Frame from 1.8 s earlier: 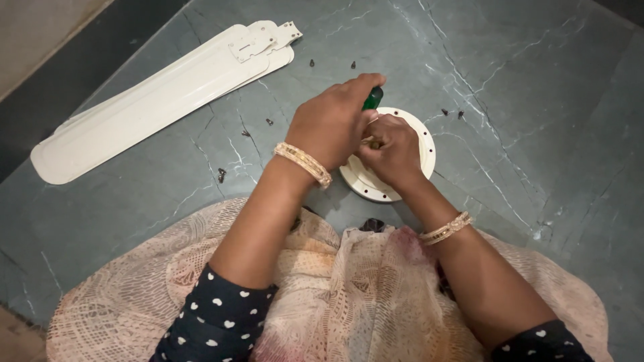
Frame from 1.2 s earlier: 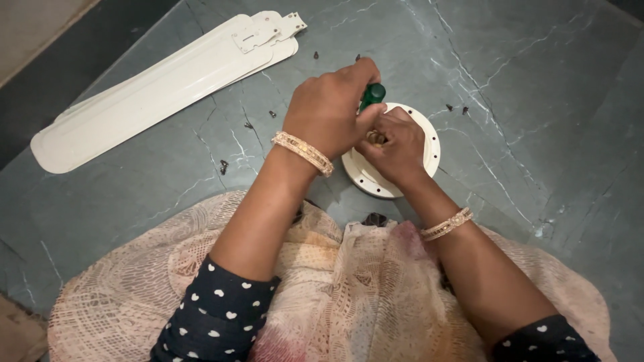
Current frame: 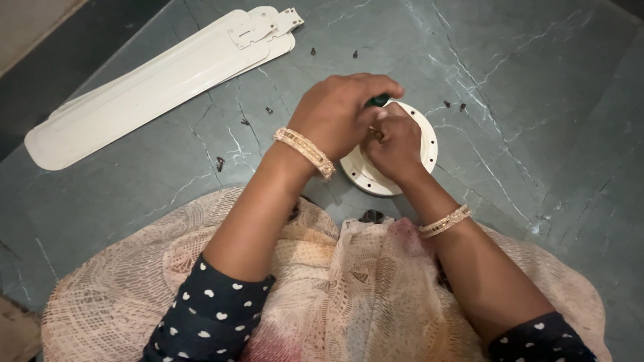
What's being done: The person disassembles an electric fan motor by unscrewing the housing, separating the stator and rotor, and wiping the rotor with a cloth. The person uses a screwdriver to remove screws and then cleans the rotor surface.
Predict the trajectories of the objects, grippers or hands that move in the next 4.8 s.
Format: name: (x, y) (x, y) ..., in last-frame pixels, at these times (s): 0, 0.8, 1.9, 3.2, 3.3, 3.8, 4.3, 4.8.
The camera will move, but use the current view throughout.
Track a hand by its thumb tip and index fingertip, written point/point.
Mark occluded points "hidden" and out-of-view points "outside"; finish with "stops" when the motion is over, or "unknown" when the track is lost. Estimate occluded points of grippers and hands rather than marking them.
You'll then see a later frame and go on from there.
left hand: (380, 111)/(399, 91) (399, 111)/(387, 79) (395, 97)/(395, 66) (396, 113)/(388, 80) (397, 114)/(381, 81) (404, 116)/(396, 87) (390, 116)/(390, 89) (402, 117)/(369, 84)
right hand: (366, 135)/(370, 130) (366, 127)/(370, 125) (368, 128)/(367, 127) (364, 128)/(366, 118) (362, 126)/(370, 115) (366, 130)/(373, 123) (361, 130)/(358, 114) (355, 130)/(371, 111)

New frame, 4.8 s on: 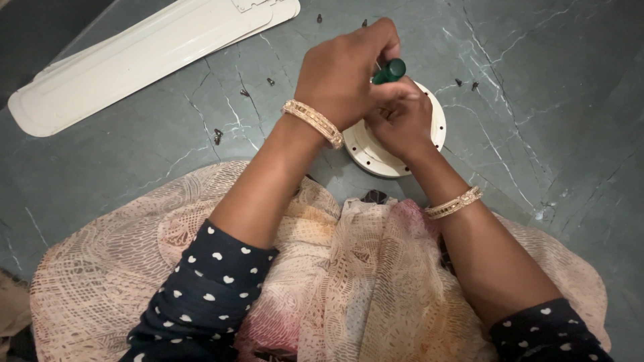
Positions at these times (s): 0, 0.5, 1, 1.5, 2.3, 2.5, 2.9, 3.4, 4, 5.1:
green-handled screwdriver: (383, 78) (393, 79) (391, 73) (383, 78) (395, 89) (395, 80) (376, 75) (337, 46) (336, 83) (354, 77)
left hand: (417, 95)/(384, 57) (418, 87)/(425, 59) (412, 85)/(415, 53) (420, 93)/(390, 55) (409, 100)/(431, 68) (410, 96)/(409, 65) (414, 92)/(377, 55) (362, 32)/(327, 33) (315, 102)/(316, 93) (355, 123)/(349, 108)
right hand: (363, 110)/(381, 90) (375, 111)/(383, 107) (376, 112)/(373, 101) (368, 112)/(377, 104) (371, 115)/(382, 110) (366, 112)/(375, 97) (355, 121)/(373, 111) (362, 118)/(362, 108) (369, 110)/(367, 102) (389, 98)/(387, 79)

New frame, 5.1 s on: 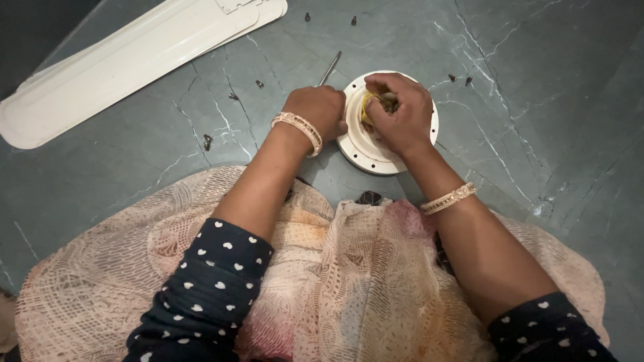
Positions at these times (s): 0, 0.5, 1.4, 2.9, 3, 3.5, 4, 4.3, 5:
left hand: (342, 125)/(335, 111) (346, 122)/(335, 105) (340, 110)/(339, 102) (339, 99)/(338, 94) (340, 103)/(343, 100) (339, 100)/(341, 96) (344, 98)/(336, 91) (346, 100)/(337, 89) (342, 90)/(346, 91)

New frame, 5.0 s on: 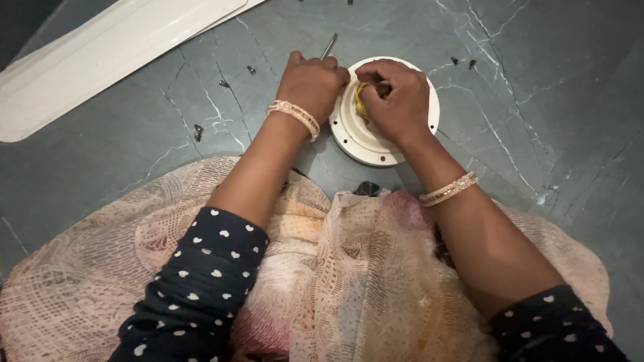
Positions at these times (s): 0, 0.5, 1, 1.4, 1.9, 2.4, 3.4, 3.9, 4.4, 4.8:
left hand: (336, 83)/(340, 84) (334, 79)/(333, 79) (333, 77)/(335, 80) (340, 80)/(334, 76) (334, 77)/(338, 80) (340, 62)/(337, 62) (345, 79)/(339, 75) (340, 74)/(337, 69) (347, 82)/(345, 74) (347, 76)/(343, 69)

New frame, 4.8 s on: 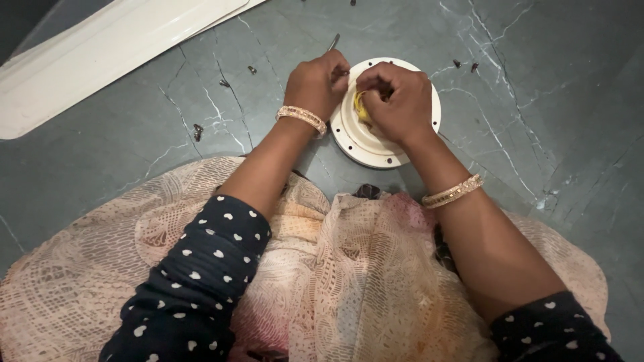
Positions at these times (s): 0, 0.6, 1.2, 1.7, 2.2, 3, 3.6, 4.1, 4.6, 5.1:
small dark screw: (347, 73) (361, 61) (370, 58) (374, 52) (375, 50) (378, 52) (439, 45) (452, 82) (458, 70) (452, 68)
left hand: (348, 75)/(344, 68) (357, 59)/(353, 53) (359, 53)/(359, 55) (363, 52)/(361, 49) (363, 55)/(365, 58) (365, 54)/(371, 60) (363, 61)/(366, 73) (358, 72)/(358, 76) (354, 80)/(349, 77) (348, 86)/(343, 85)
right hand: (370, 87)/(362, 81) (366, 77)/(365, 70) (369, 68)/(371, 56) (375, 62)/(376, 55) (376, 57)/(380, 52) (371, 65)/(376, 44) (438, 52)/(442, 50) (448, 85)/(456, 90) (460, 71)/(452, 92) (488, 52)/(472, 63)

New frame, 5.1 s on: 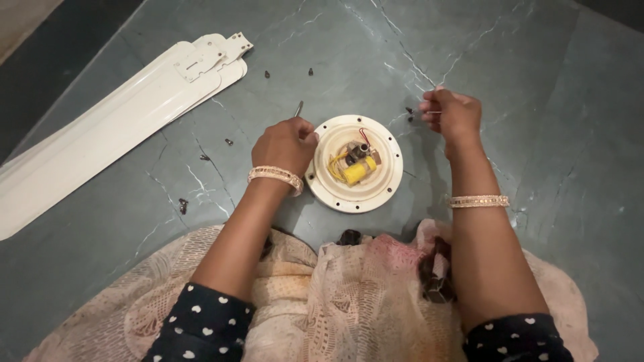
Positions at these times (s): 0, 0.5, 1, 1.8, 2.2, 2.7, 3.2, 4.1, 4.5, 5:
round white fan motor with yellow capacitor: (354, 164) (354, 164) (345, 182) (341, 162) (338, 160) (341, 164) (341, 163) (338, 165) stops
left hand: (312, 137)/(309, 135) (287, 153)/(287, 137) (308, 146)/(308, 127) (288, 160)/(289, 156) (290, 162)/(295, 161) (293, 161)/(297, 158) (296, 163)/(295, 157) (294, 155)/(296, 153) (296, 152)/(294, 154) (302, 155)/(288, 150)
right hand: (438, 89)/(426, 99) (397, 131)/(393, 125) (356, 175)/(366, 131) (347, 194)/(350, 131) (336, 188)/(334, 142) (355, 166)/(348, 126) (340, 147)/(363, 155) (344, 143)/(364, 155) (341, 145)/(362, 159) (340, 146)/(359, 157)

